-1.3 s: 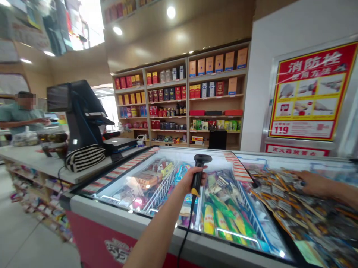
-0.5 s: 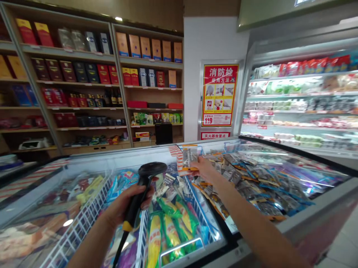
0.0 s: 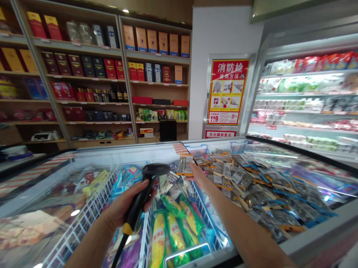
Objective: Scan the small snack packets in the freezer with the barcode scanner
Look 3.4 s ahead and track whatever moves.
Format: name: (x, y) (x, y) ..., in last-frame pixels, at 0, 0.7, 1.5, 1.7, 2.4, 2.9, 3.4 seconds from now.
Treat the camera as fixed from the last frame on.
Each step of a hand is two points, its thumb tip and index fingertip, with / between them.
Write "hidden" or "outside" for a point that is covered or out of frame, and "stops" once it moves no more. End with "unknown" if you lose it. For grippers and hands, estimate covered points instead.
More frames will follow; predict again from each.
black and yellow barcode scanner: (144, 192) (146, 188) (194, 178) (194, 184) (191, 187) (205, 175) (251, 169)
small orange-edged snack packet: (186, 165) (168, 177) (164, 180) (158, 176) (157, 174) (135, 175) (140, 175)
left hand: (149, 182)/(154, 186) (151, 178)/(157, 182) (163, 188)/(155, 181) (157, 180)/(147, 168) (157, 178)/(148, 169) (140, 178)/(131, 172) (214, 168)/(206, 164)
right hand: (188, 163)/(185, 164) (176, 170)/(176, 173) (190, 167)/(188, 174) (187, 172)/(187, 179) (183, 181)/(186, 190) (200, 165)/(200, 174) (246, 158)/(242, 164)

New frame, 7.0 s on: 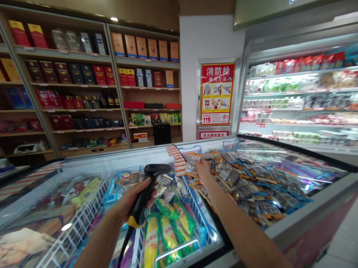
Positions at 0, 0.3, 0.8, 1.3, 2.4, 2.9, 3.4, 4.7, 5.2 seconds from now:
black and yellow barcode scanner: (145, 191) (147, 191) (142, 191) (141, 192) (128, 188) (107, 190) (116, 193) (131, 196) (138, 196)
small orange-edged snack packet: (193, 165) (192, 165) (192, 164) (192, 165) (188, 167) (157, 176) (141, 184) stops
small orange-edged snack packet: hidden hidden hidden hidden hidden hidden hidden (199, 167) (190, 167)
left hand: (151, 180)/(155, 186) (151, 178)/(157, 187) (148, 178)/(154, 185) (147, 179)/(153, 186) (134, 177)/(138, 183) (113, 180)/(116, 187) (125, 181)/(126, 190) (138, 184)/(139, 197) (144, 184)/(149, 191)
right hand: (194, 159)/(194, 158) (195, 161)/(194, 159) (195, 162)/(194, 159) (195, 163)/(193, 160) (193, 163)/(190, 160) (158, 167)/(158, 169) (183, 167)/(180, 166) (200, 171)/(204, 164) (189, 175)/(191, 166)

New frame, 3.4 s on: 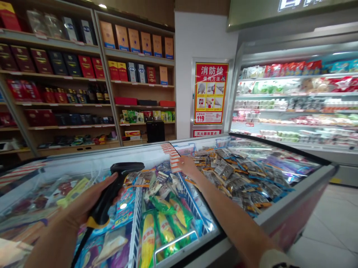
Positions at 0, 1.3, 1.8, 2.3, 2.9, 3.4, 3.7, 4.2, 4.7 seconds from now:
black and yellow barcode scanner: (114, 190) (130, 193) (136, 192) (134, 192) (135, 178) (136, 186) (132, 185) (87, 193) (69, 206)
small orange-edged snack packet: hidden (196, 163) (186, 163) (187, 164) (189, 161) (190, 162) (189, 161) (174, 169) (148, 177)
left hand: (122, 178)/(123, 186) (137, 180)/(138, 193) (143, 180)/(147, 187) (141, 179)/(148, 186) (141, 170)/(145, 174) (140, 178)/(146, 182) (137, 178)/(140, 184) (99, 183)/(100, 188) (82, 192)/(84, 197)
right hand: (179, 164)/(176, 162) (197, 166)/(200, 160) (186, 171)/(188, 162) (187, 171)/(189, 163) (189, 167)/(192, 158) (191, 168)/(193, 158) (190, 168)/(192, 158) (177, 172)/(177, 162) (153, 180)/(155, 169)

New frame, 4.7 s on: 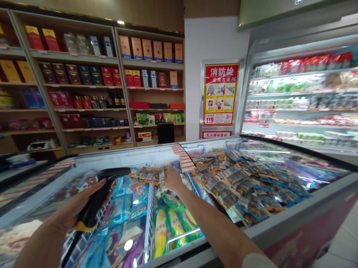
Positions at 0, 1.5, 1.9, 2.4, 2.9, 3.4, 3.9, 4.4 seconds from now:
black and yellow barcode scanner: (101, 194) hidden (148, 179) (150, 180) (149, 180) (147, 180) (156, 184) (155, 183)
small orange-edged snack packet: hidden hidden (208, 164) (210, 160) (200, 166) (193, 164) (197, 163) (198, 163)
right hand: (165, 177)/(166, 168) (203, 172)/(204, 174) (206, 174)/(209, 166) (211, 157)/(210, 155) (199, 168)/(199, 159) (194, 168)/(192, 166) (197, 166)/(196, 162) (199, 166)/(197, 162)

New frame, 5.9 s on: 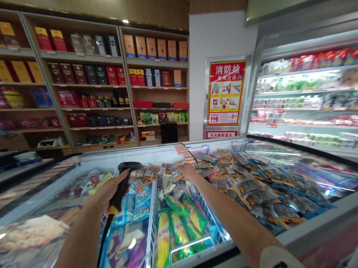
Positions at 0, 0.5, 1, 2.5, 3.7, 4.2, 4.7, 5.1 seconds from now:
black and yellow barcode scanner: (123, 185) (126, 182) (141, 184) (152, 186) (154, 188) (150, 186) (151, 187) (154, 187)
small orange-edged snack packet: (176, 171) (163, 174) (162, 175) hidden hidden hidden hidden hidden
small pale-edged snack packet: hidden hidden hidden (199, 170) (199, 175) (187, 164) (183, 170) (197, 166)
left hand: (132, 171)/(129, 183) (134, 172)/(133, 180) (149, 172)/(149, 185) (160, 177)/(160, 184) (162, 177)/(161, 187) (156, 175)/(157, 186) (158, 176)/(159, 185) (162, 178)/(163, 189)
right hand: (179, 170)/(177, 168) (164, 169)/(169, 172) (201, 167)/(201, 168) (202, 163)/(202, 164) (205, 170)/(204, 167) (188, 161)/(187, 159) (188, 173)/(184, 171) (203, 162)/(202, 164)

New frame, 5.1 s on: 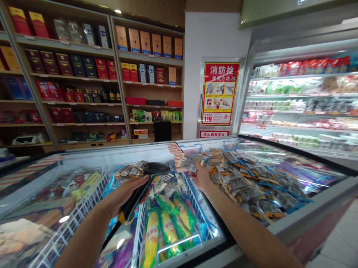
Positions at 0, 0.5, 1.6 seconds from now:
left hand: (150, 177)/(151, 188) (149, 175)/(151, 185) (143, 172)/(150, 181)
right hand: (195, 161)/(194, 163) (189, 170)/(192, 167) (192, 168)/(196, 167)

